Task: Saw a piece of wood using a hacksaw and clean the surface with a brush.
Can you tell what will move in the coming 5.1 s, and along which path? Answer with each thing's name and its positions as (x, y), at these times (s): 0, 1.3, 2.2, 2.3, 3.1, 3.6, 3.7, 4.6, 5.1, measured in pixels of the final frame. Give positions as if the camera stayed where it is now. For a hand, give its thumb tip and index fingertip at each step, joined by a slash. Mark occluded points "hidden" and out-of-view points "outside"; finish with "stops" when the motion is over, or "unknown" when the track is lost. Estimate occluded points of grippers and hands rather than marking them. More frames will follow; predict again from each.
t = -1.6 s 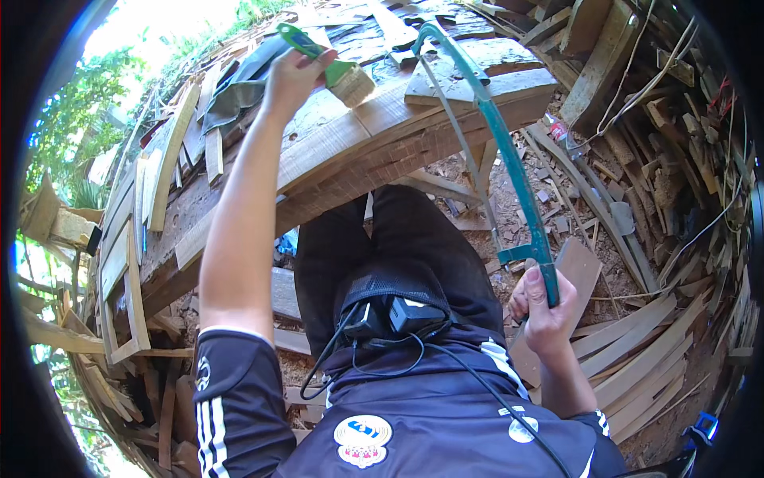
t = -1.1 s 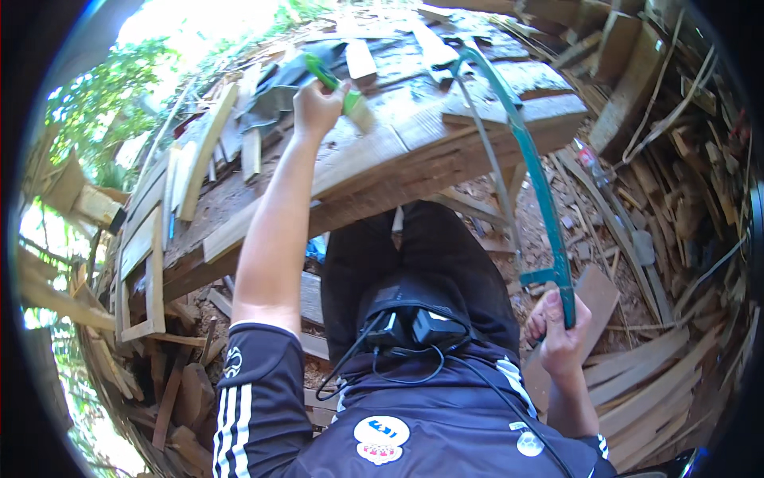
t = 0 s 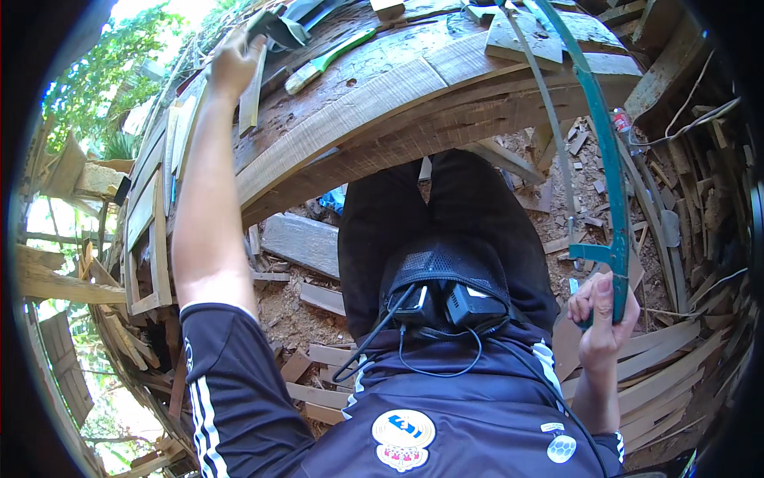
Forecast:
teal hacksaw: (605, 137) (568, 134) (549, 159) (547, 151) (542, 149) (554, 148) (558, 145) stops
dark folded sandpaper sheet: (275, 30) (482, 40) (435, 74) (421, 60) (441, 47) (425, 43) (450, 43) (270, 24) (271, 52)
left hand: (262, 34)/(246, 29) (456, 80)/(450, 78) (387, 78)/(392, 69) (375, 73)/(377, 66) (398, 62)/(398, 58) (410, 64)/(404, 56) (429, 69)/(423, 64) (254, 46)/(242, 38) (321, 79)/(303, 60)
right hand: (604, 280)/(588, 297) (572, 259)/(570, 284) (539, 260)/(541, 260) (538, 257)/(540, 257) (534, 258)/(538, 257) (547, 268)/(550, 272) (555, 276)/(557, 284) (562, 280)/(566, 304) (558, 278)/(561, 293)

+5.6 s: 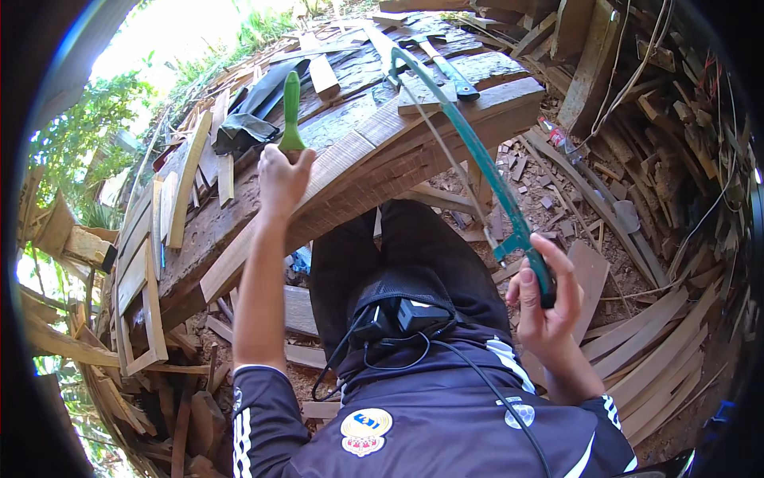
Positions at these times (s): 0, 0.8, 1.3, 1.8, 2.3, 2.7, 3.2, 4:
teal hacksaw: (480, 155) (401, 167) (429, 153) (401, 136) (405, 133) (391, 130) (409, 143) (431, 166)
green-handled brush: (291, 129) (318, 133) (321, 131) (323, 135) (325, 136) (327, 138) (318, 134) (334, 133)
long pale wooden plank: (334, 165) (310, 173) (296, 175) (292, 176) (290, 188) stops
left hand: (316, 155)/(285, 157) (338, 157)/(305, 152) (349, 155)/(303, 149) (350, 157)/(305, 143) (351, 155)/(306, 143) (350, 154)/(306, 140) (345, 152)/(304, 140) (355, 157)/(312, 140)
right hand: (526, 272)/(535, 236) (451, 263)/(446, 214) (489, 240)/(485, 198) (449, 198)/(443, 157) (454, 195)/(446, 156) (428, 181)/(423, 144) (473, 207)/(462, 169) (495, 256)/(486, 206)

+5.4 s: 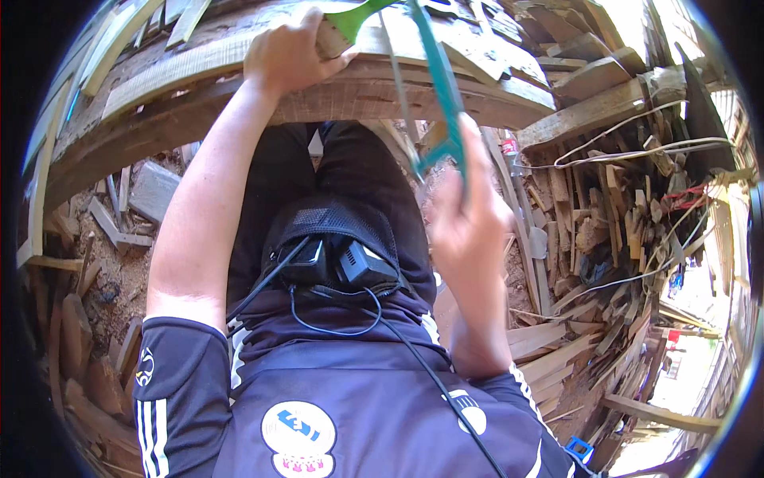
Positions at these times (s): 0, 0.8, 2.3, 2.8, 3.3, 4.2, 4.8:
teal hacksaw: (443, 81) (462, 104) (445, 77) (471, 104) (442, 80) (453, 73) (472, 80)
right hand: (445, 175)/(466, 124) (465, 204)/(489, 145) (456, 169)/(468, 115) (478, 200)/(492, 144) (444, 146)/(457, 100) (469, 150)/(478, 98) (495, 160)/(499, 108)

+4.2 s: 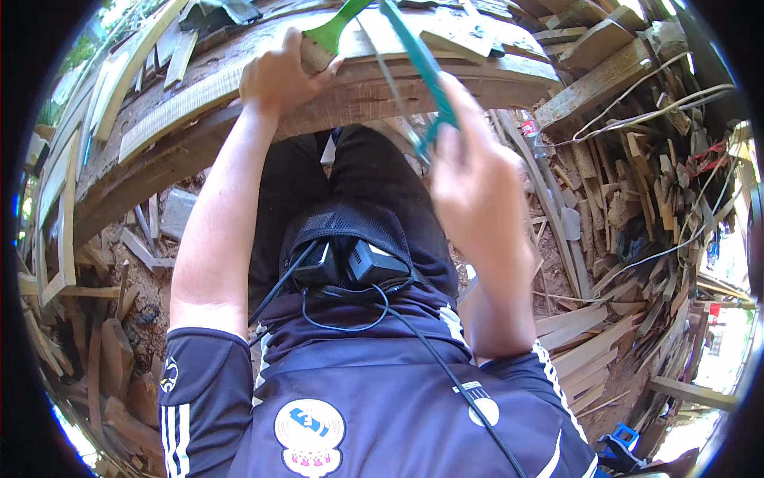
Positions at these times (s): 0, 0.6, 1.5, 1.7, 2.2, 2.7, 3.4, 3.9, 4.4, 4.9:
teal hacksaw: (420, 60) (440, 62) (438, 59) (470, 88) (412, 51) (399, 41) (417, 45) (399, 40) (452, 64) (462, 84)
right hand: (453, 134)/(452, 80) (481, 139)/(474, 85) (484, 133)/(474, 92) (508, 173)/(501, 118) (436, 107)/(437, 66) (425, 98)/(423, 55) (437, 104)/(442, 65) (418, 87)/(418, 46) (490, 124)/(482, 75) (492, 145)/(485, 93)

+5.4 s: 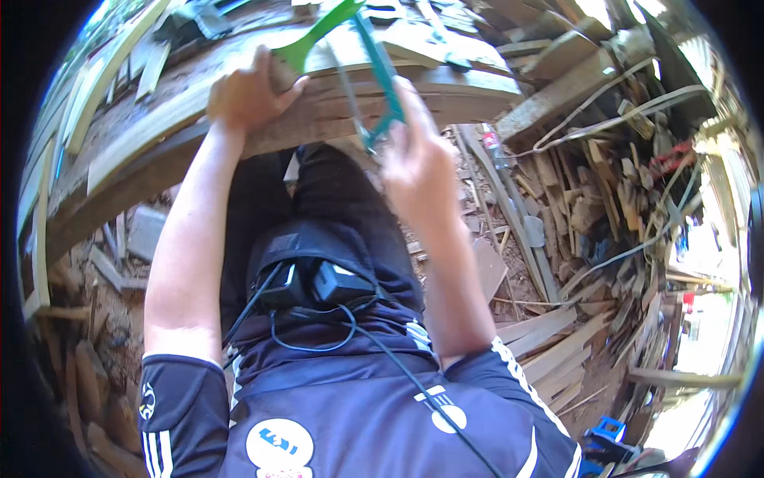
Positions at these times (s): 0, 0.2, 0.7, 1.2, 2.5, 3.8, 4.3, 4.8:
teal hacksaw: (381, 66) (372, 59) (398, 80) (378, 75) (358, 50) (376, 64) (364, 57) (355, 65)
green-handled brush: (302, 48) (295, 55) (296, 56) (304, 71) (238, 29) stops
long pale wooden plank: (245, 88) (239, 95) (242, 95) (252, 91) (261, 85) stops
left hand: (302, 84)/(264, 57) (294, 90)/(259, 62) (289, 93)/(260, 60) (294, 105)/(267, 67) (334, 99)/(290, 59) (330, 99)/(301, 61) (330, 97)/(304, 58) (322, 99)/(304, 59)
right hand: (396, 127)/(403, 84) (408, 128)/(408, 88) (436, 145)/(431, 102) (402, 153)/(404, 99) (382, 136)/(394, 87) (397, 140)/(402, 95) (388, 120)/(389, 77) (387, 152)/(387, 98)

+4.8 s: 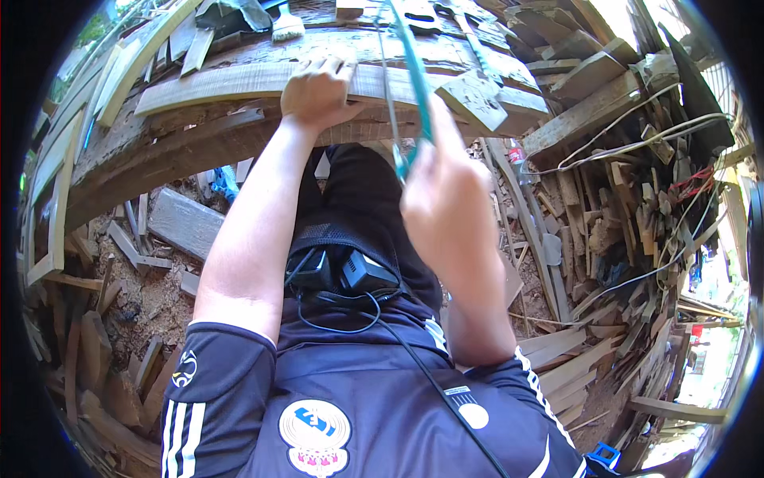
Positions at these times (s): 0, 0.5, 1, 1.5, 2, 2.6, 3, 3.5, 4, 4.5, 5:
teal hacksaw: (414, 72) (432, 109) (429, 110) (417, 95) (424, 102) (444, 114) (440, 107) (430, 114) (446, 113) (436, 85) (427, 71)
left hand: (367, 98)/(353, 57) (368, 95)/(349, 57) (378, 94)/(355, 52) (377, 91)/(348, 53) (381, 92)/(337, 66) (377, 97)/(345, 55) (379, 97)/(347, 54) (383, 96)/(353, 52) (383, 95)/(351, 56) (379, 101)/(345, 66) (383, 100)/(347, 66)
right hand: (436, 158)/(440, 108) (447, 206)/(451, 149) (428, 189)/(447, 138) (418, 165)/(438, 116) (443, 165)/(446, 112) (458, 170)/(455, 122) (454, 168)/(458, 119) (438, 202)/(452, 156) (459, 193)/(465, 145) (451, 151)/(457, 110) (438, 133)/(445, 94)

